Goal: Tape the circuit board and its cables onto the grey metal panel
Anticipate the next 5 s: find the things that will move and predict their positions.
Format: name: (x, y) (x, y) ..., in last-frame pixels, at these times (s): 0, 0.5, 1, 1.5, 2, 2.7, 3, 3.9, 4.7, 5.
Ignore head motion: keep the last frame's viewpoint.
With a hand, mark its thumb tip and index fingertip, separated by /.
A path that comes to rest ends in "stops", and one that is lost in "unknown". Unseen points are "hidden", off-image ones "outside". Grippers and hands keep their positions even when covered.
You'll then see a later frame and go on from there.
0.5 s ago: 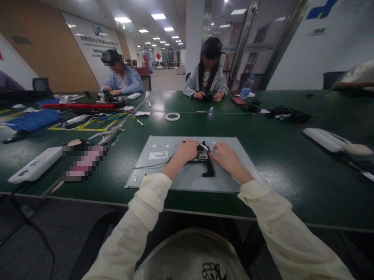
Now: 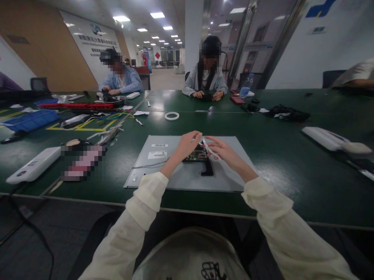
white tape strip: (208, 149) (208, 149) (208, 146) (209, 158) (210, 163) (210, 164) (211, 164) (207, 164) stops
left hand: (201, 135)/(203, 137) (202, 140)/(202, 142) (205, 139)/(205, 141) (203, 157)/(203, 162) (204, 162)/(202, 166) (201, 164)/(196, 167) (198, 164)/(194, 166) (178, 143)/(176, 150) (175, 120)/(176, 117) (174, 124)/(175, 123)
right hand: (211, 149)/(205, 138) (206, 148)/(204, 142) (209, 145)/(209, 149) (215, 157)/(212, 159) (218, 161)/(214, 157) (219, 162)/(220, 157) (223, 162)/(222, 157) (213, 147)/(210, 145) (212, 139)/(209, 139) (210, 141)/(207, 139)

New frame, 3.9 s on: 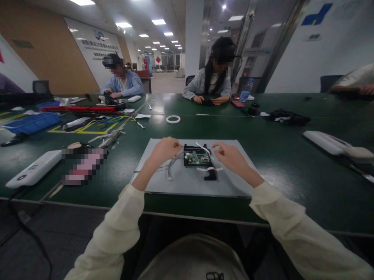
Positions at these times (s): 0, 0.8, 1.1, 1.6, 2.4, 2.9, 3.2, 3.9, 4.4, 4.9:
white tape roll: (174, 119) (174, 117) (175, 122) (194, 132) (199, 147) (206, 147) (206, 150) (200, 152) stops
left hand: (181, 147)/(179, 154) (177, 124)/(177, 121) (176, 127)/(177, 127) (186, 133)/(188, 133) (191, 149)/(192, 153) (192, 150)/(197, 155) (193, 159)/(199, 160) (194, 146)/(193, 152) (195, 152)/(192, 156) (188, 146)/(186, 151)
right hand: (216, 152)/(212, 149) (214, 143)/(211, 143) (213, 145)/(209, 144) (206, 140)/(208, 126) (208, 148)/(206, 152) (220, 141)/(220, 151) (221, 142)/(221, 154) (210, 148)/(204, 155) (209, 149)/(206, 157) (211, 151)/(205, 156)

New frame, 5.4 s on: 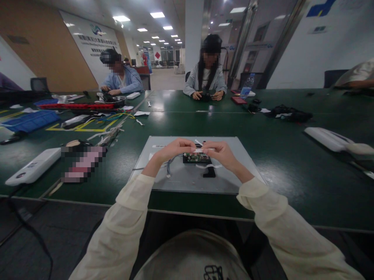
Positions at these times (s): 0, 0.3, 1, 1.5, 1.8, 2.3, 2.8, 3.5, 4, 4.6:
white tape roll: (199, 150) (199, 145) (199, 147) (202, 142) (204, 142) (204, 142) (205, 142) (204, 142) (208, 141) (208, 142)
left hand: (197, 152)/(196, 154) (187, 144)/(187, 150) (188, 147)/(189, 153) (187, 132)/(186, 134) (192, 138)/(191, 143) (193, 140)/(192, 146) (194, 141)/(191, 146) (188, 138)/(187, 143) (186, 135)/(185, 140) (183, 132)/(181, 139)
right hand: (202, 151)/(200, 152) (213, 146)/(206, 151) (212, 146)/(203, 154) (204, 147)/(202, 150) (201, 149)/(201, 150) (201, 149)/(201, 150) (202, 149)/(201, 150) (205, 144)/(205, 144) (208, 141)/(206, 142) (207, 142)/(208, 143)

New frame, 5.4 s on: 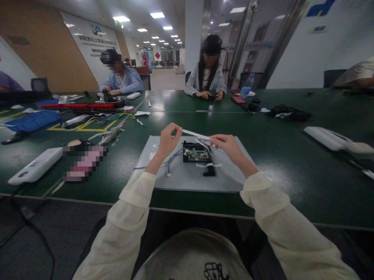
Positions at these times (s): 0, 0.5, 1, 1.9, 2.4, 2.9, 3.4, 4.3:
white tape roll: (210, 141) (210, 140) (214, 133) (208, 135) (208, 135) (207, 135) (207, 135) (204, 134)
left hand: (180, 128)/(179, 135) (179, 127)/(179, 134) (175, 126)/(176, 132) (198, 146)/(197, 147) (198, 144)/(200, 146) (197, 144)/(198, 149) (199, 141)/(199, 146) (200, 139)/(201, 144)
right hand: (209, 140)/(208, 142) (211, 138)/(209, 140) (211, 138)/(209, 136) (204, 144)/(200, 142) (203, 143)/(199, 141) (202, 143)/(198, 141) (202, 141)/(199, 139) (204, 140)/(201, 138)

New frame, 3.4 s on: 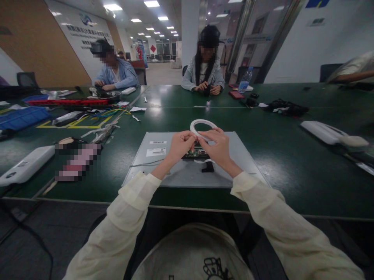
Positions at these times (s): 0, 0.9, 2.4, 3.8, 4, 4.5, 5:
white tape roll: (205, 131) (202, 130) (184, 127) (180, 119) stops
white tape strip: hidden (196, 138) (174, 126) (170, 129) (170, 130) (169, 129) (167, 127)
left hand: (196, 136)/(197, 142) (198, 135)/(198, 140) (176, 125)/(178, 120) (167, 121)/(166, 121) (168, 122)/(167, 123) (165, 120)/(164, 120) (164, 118)/(163, 117)
right hand: (199, 137)/(197, 135) (201, 135)/(198, 133) (180, 130)/(180, 131) (174, 135)/(172, 140) (174, 139)/(172, 141) (174, 139)/(170, 141) (177, 139)/(179, 123)

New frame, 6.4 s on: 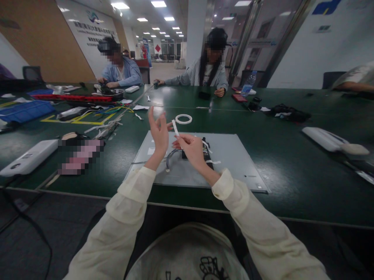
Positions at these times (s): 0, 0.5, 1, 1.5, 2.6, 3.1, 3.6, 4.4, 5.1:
white tape strip: (175, 129) (177, 131) (174, 135) (173, 136) (172, 134) (174, 137) (173, 135) (171, 134) (168, 140)
left hand: (165, 115)/(158, 108) (175, 123)/(177, 125) (174, 126)/(172, 127) (170, 125)/(171, 126) (172, 126)/(174, 130) (174, 129)/(178, 132) (172, 126)/(175, 129) (169, 126)/(173, 128) (165, 125)/(166, 128)
right hand: (177, 137)/(173, 139) (179, 137)/(176, 139) (174, 141)/(172, 143) (173, 141)/(171, 142) (173, 141)/(170, 142) (175, 141)/(172, 145) (174, 142)/(174, 152) (172, 142)/(173, 154) (169, 148)/(169, 158)

